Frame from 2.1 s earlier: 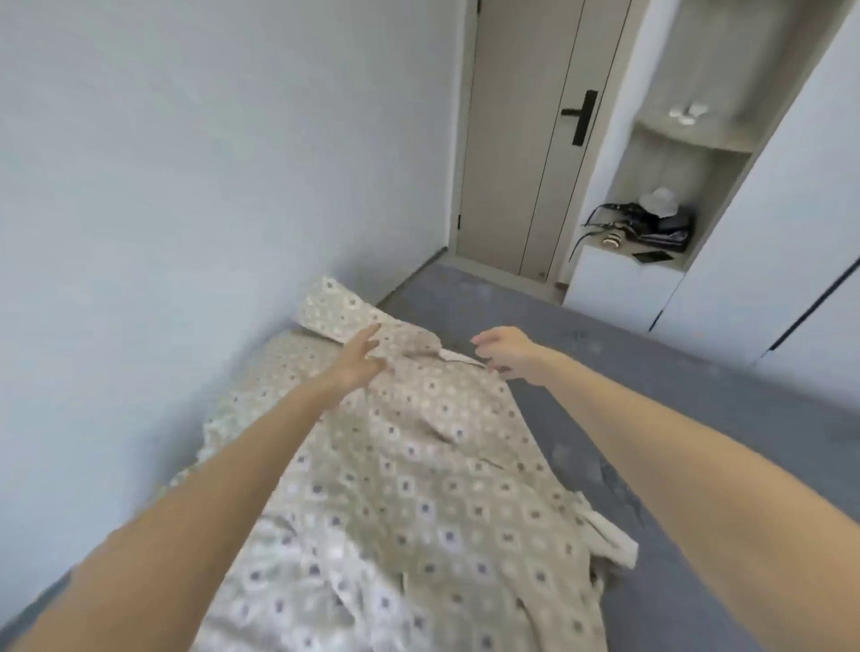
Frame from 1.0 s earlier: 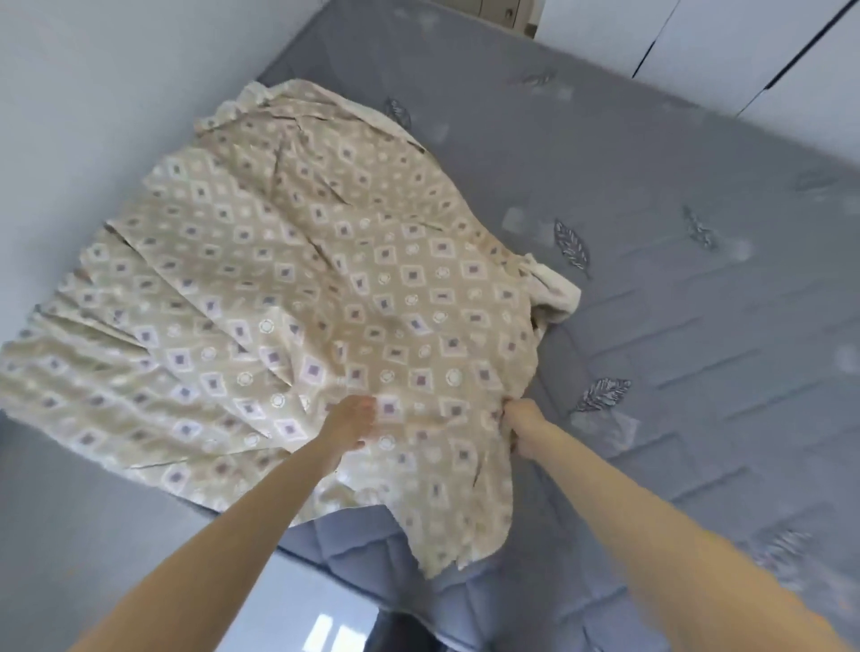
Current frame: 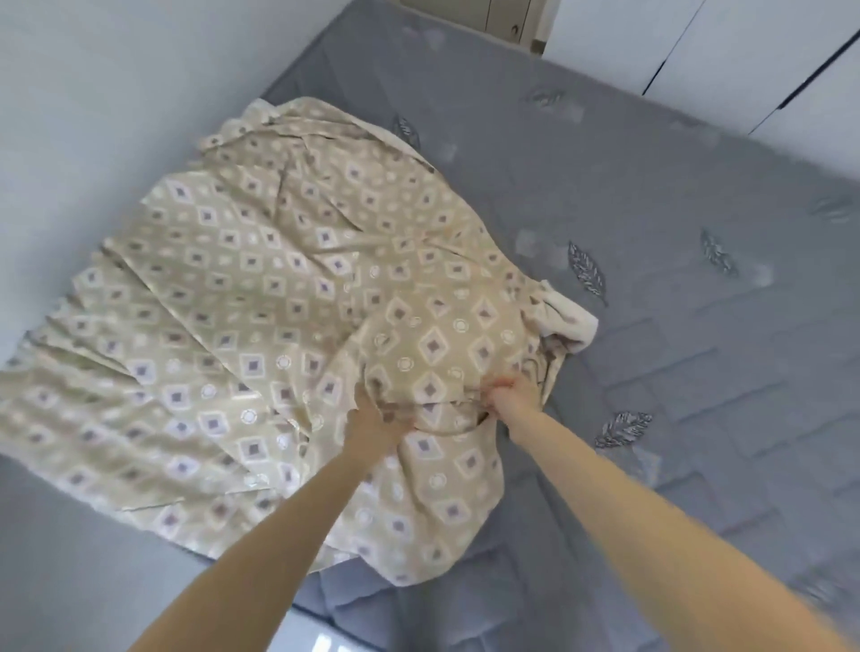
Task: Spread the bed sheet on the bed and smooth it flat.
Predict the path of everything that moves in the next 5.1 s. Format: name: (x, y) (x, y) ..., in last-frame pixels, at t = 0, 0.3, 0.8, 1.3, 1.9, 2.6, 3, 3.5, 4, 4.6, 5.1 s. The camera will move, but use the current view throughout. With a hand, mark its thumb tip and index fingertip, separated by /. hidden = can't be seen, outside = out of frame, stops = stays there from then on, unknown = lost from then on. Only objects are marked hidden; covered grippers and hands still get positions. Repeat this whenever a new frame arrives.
beige diamond-patterned bed sheet: (296, 329) (308, 332) (286, 368) outside outside outside outside outside outside outside outside
left hand: (415, 418)/(366, 394) (377, 371)/(383, 376) (364, 375)/(377, 385) outside/(519, 570) unknown
right hand: (483, 395)/(486, 388) (465, 415)/(485, 428) (521, 415)/(517, 420) outside unknown

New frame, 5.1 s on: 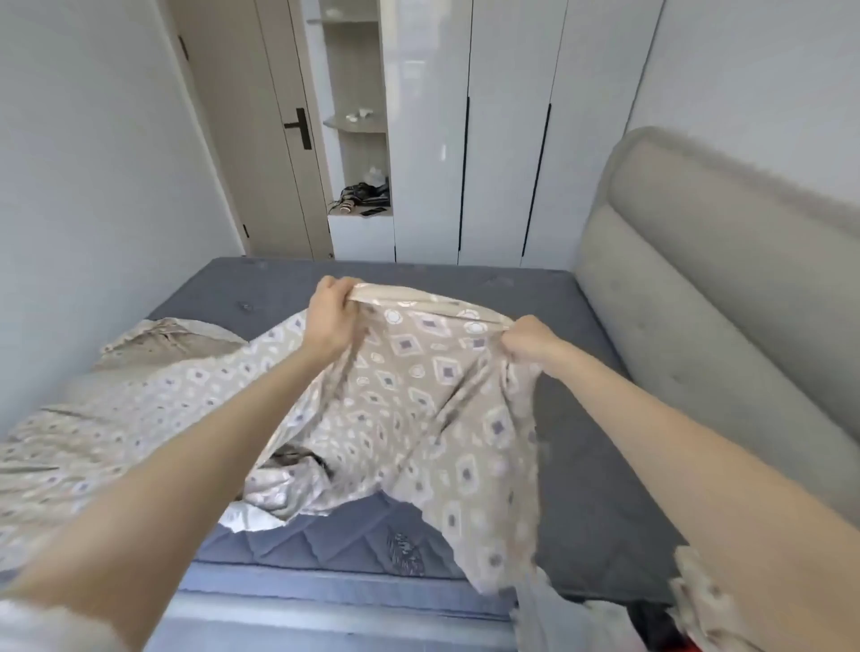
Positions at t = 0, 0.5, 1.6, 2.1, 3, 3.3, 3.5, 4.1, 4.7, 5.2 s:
beige diamond-patterned bed sheet: (336, 423) (295, 411) (227, 436) (234, 437) (215, 402) (227, 414) (207, 431) (95, 444) (112, 461) (144, 443)
left hand: (342, 298)/(360, 283) (343, 288)/(359, 285) (212, 510)/(222, 498) (213, 504)/(224, 493) (257, 423)/(249, 411) (195, 444)/(195, 443) (167, 444)/(163, 454) (138, 453)/(122, 419) (15, 397)/(33, 392) (167, 365)/(164, 343)
right hand: (504, 343)/(512, 343) (441, 304)/(443, 301) (292, 512)/(303, 514) (295, 496)/(297, 496) (325, 381)/(318, 369) (333, 422)/(329, 407) (293, 431)/(308, 428) (193, 373)/(184, 370) (248, 406)/(257, 409) (179, 297)/(162, 298)

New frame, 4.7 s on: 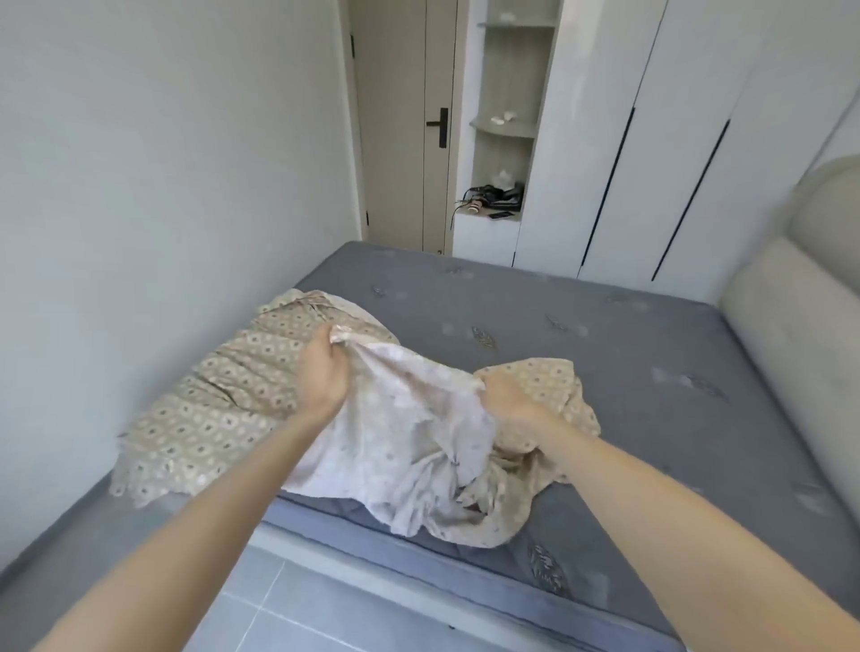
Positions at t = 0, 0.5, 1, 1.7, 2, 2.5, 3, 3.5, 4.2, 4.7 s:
beige diamond-patterned bed sheet: (356, 417) (390, 407) (400, 424) (460, 419) (507, 429) (515, 428) (603, 438) (609, 432) (614, 433) (629, 460)
left hand: (330, 347)/(342, 346) (446, 341)/(437, 320) (403, 307)/(415, 301) (616, 409)/(583, 323) (605, 365)/(604, 359) (597, 377)/(590, 364) (752, 419)/(754, 432) (779, 396)/(764, 387) (812, 492)/(810, 483) (755, 570)/(762, 574)
right hand: (482, 392)/(484, 396) (479, 281)/(473, 280) (582, 366)/(575, 371) (702, 294)/(691, 307) (743, 387)/(779, 375) outside/(854, 397) outside outside outside outside

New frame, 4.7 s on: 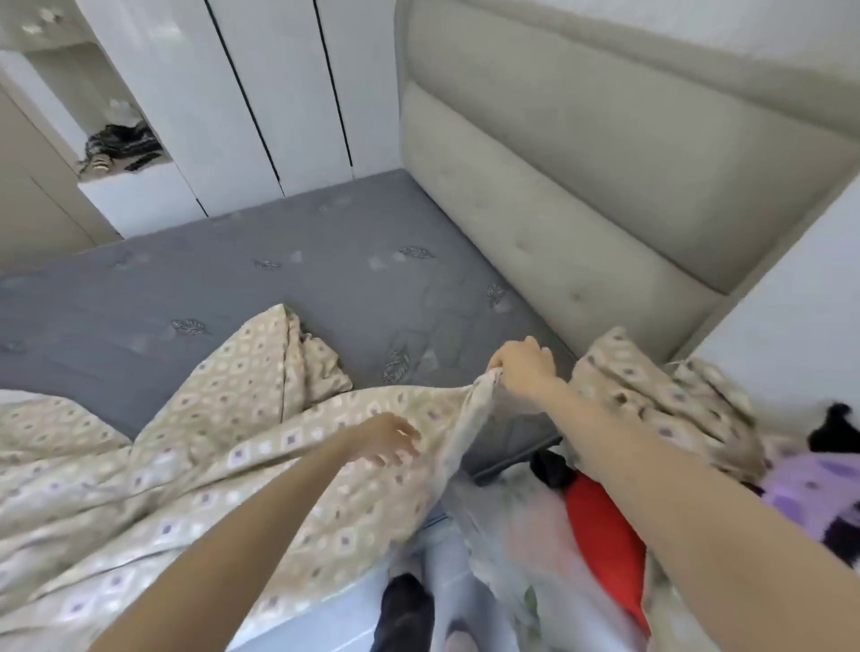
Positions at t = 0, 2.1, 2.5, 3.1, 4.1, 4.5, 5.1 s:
beige diamond-patterned bed sheet: (228, 457) hidden hidden (442, 352) (484, 396) (464, 405) (458, 394)

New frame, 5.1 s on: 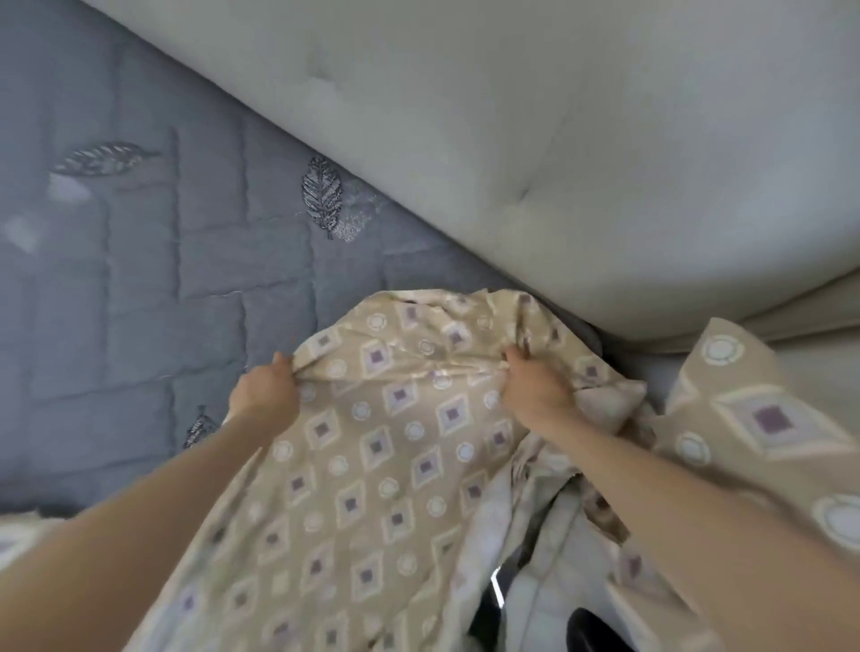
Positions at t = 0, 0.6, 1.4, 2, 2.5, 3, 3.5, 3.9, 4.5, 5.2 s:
beige diamond-patterned bed sheet: (356, 491) (387, 457) (390, 484) (327, 485) (213, 642) outside outside outside outside outside
left hand: (283, 387)/(279, 369) (360, 293)/(375, 270) (411, 366)/(441, 331) (388, 445)/(397, 404) (341, 646)/(330, 609) outside outside outside outside (368, 623)/(372, 588)
right hand: (519, 369)/(509, 344) (599, 358)/(608, 335) (532, 482)/(489, 442) (539, 461)/(523, 452) outside/(408, 610) outside/(375, 651) outside (475, 643)/(481, 629) (459, 651)/(465, 632) (523, 470)/(506, 458)

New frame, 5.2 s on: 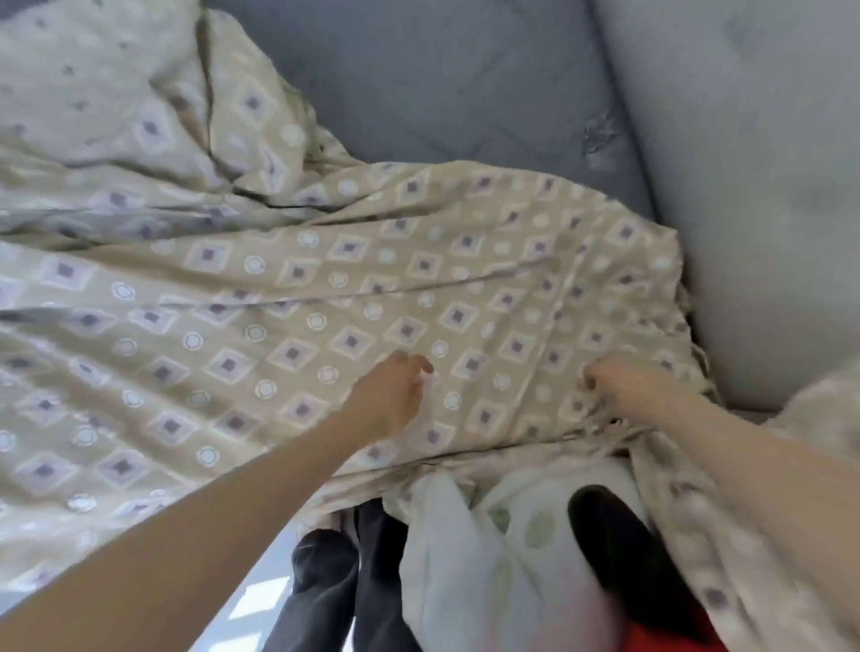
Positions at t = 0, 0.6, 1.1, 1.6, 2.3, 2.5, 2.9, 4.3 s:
beige diamond-patterned bed sheet: (282, 309) (416, 293) (444, 293) (461, 291) (452, 282) (464, 281) (479, 280) hidden
left hand: (417, 376)/(430, 364) (521, 326)/(533, 308) (526, 349)/(559, 315) (555, 333)/(574, 313) (518, 294)/(520, 271) (521, 283)/(524, 281) (540, 269)/(542, 269) unknown
right hand: (603, 392)/(589, 380) (636, 399)/(624, 396) (646, 441)/(642, 432) (625, 437)/(633, 438) (637, 336)/(640, 337) (676, 331)/(669, 321) (670, 326)/(683, 308) outside

